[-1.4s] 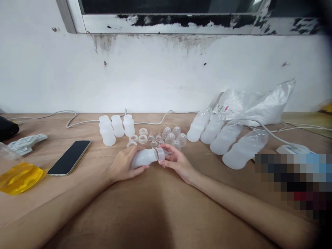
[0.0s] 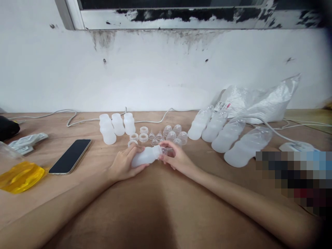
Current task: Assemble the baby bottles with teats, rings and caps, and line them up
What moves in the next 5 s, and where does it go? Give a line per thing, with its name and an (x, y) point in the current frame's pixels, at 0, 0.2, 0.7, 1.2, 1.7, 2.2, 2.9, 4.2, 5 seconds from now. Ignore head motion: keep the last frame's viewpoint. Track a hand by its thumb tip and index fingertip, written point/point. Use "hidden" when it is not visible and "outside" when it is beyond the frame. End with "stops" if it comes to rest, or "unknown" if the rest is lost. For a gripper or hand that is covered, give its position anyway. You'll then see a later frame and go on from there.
clear dome cap: (177, 142) (177, 142) (177, 142) (177, 142) (177, 142) (177, 142) (177, 142) (173, 154) (169, 147)
left hand: (146, 164)/(144, 151) (146, 164)/(143, 151) (146, 168)/(146, 153) (146, 167)/(145, 154) (146, 166)/(145, 152) (145, 166)/(147, 154) (144, 164)/(144, 148) (136, 161)/(135, 148) (137, 162)/(135, 150)
right hand: (158, 157)/(159, 146) (161, 163)/(156, 142) (159, 155)/(160, 155) (159, 159)/(157, 154) (161, 167)/(154, 148) (158, 160)/(155, 154) (162, 160)/(163, 153) (175, 152)/(169, 147) (176, 147)/(172, 143)

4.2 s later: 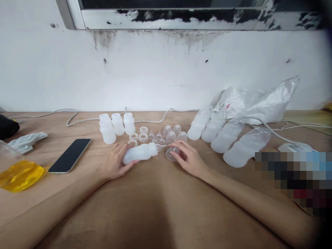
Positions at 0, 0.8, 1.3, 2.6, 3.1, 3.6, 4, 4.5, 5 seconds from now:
frosted baby bottle: (139, 153) (139, 153) (140, 155) (142, 158) (143, 160) (152, 159) (194, 129) (201, 134) (205, 135)
screw ring with fitted teat: (155, 149) (155, 149) (157, 152) (158, 155) (159, 157) (167, 149) (205, 118) (209, 121) (212, 122)
clear dome cap: (172, 154) (168, 147) (166, 150) (165, 155) (166, 156) (175, 145) (212, 112) (214, 116) (216, 118)
left hand: (136, 160)/(135, 148) (136, 162)/(135, 149) (136, 163)/(137, 149) (139, 165)/(138, 152) (141, 167)/(138, 155) (141, 178)/(144, 154) (142, 177)/(143, 159) (143, 176)/(145, 163) (143, 176)/(145, 163)
right hand: (174, 152)/(169, 147) (175, 147)/(172, 143) (169, 154)/(166, 145) (165, 158)/(160, 147) (164, 162)/(160, 150) (173, 153)/(172, 138) (205, 118)/(210, 108) (208, 122)/(214, 113) (208, 122)/(216, 115)

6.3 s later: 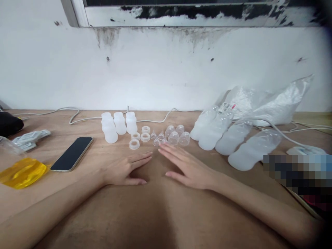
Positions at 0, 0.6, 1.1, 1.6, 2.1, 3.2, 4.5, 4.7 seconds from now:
translucent screw ring: (134, 145) (134, 145) (134, 145) (134, 145) (134, 145) (138, 152) (154, 148) (155, 150)
clear silicone teat: (156, 142) (156, 142) (156, 142) (156, 142) (156, 142) (154, 156) (157, 148) (158, 149)
right hand: (168, 174)/(159, 150) (165, 180)/(155, 161) unknown

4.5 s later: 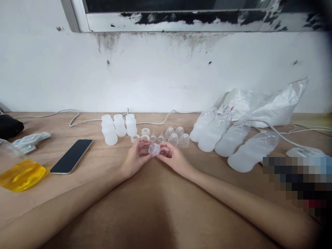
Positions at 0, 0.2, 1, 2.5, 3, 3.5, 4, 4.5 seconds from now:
translucent screw ring: (153, 149) (155, 152) (156, 151) (154, 152) (154, 154) (154, 154) (155, 157) (152, 151)
left hand: (155, 154)/(149, 143) (156, 156)/(150, 144) (156, 156)/(155, 151) (153, 155)/(150, 153) (151, 157)/(150, 154) (149, 156)/(150, 153) (149, 158)/(151, 157) (149, 151)/(148, 151)
right hand: (156, 155)/(157, 149) (159, 152)/(161, 149) (159, 151)/(165, 152) (154, 156)/(155, 150) (156, 156)/(157, 152) (157, 158)/(157, 151) (159, 157)/(159, 154) (154, 153)/(159, 148)

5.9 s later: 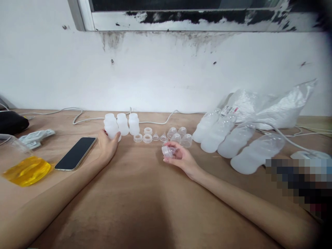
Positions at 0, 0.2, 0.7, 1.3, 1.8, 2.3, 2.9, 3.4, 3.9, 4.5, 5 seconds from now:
frosted baby bottle: (112, 128) (124, 132) (147, 151) (148, 151) (148, 154) (149, 156) (150, 154) (147, 154) stops
left hand: (119, 133)/(110, 129) (129, 138)/(122, 130) (145, 160)/(148, 146) (145, 160)/(145, 148) (146, 163)/(148, 150) (147, 163)/(148, 151) (145, 159)/(151, 151) (147, 162)/(148, 147) stops
right hand: (165, 160)/(166, 146) (164, 159)/(165, 145) (165, 157)/(165, 144) (165, 157)/(166, 143) (163, 161)/(163, 145) (162, 160)/(165, 150) (162, 153)/(169, 156) (163, 160)/(162, 147) (162, 157)/(164, 156) (166, 162)/(159, 144) (164, 157)/(163, 153)

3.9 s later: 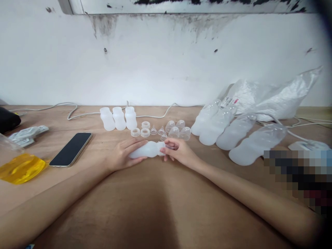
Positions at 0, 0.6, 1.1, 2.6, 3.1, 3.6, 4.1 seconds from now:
right hand: (159, 151)/(162, 150) (164, 156)/(156, 138) (162, 151)/(160, 147) (159, 156)/(159, 144) (159, 153)/(159, 141) (160, 154)/(159, 141) (159, 154)/(158, 144)

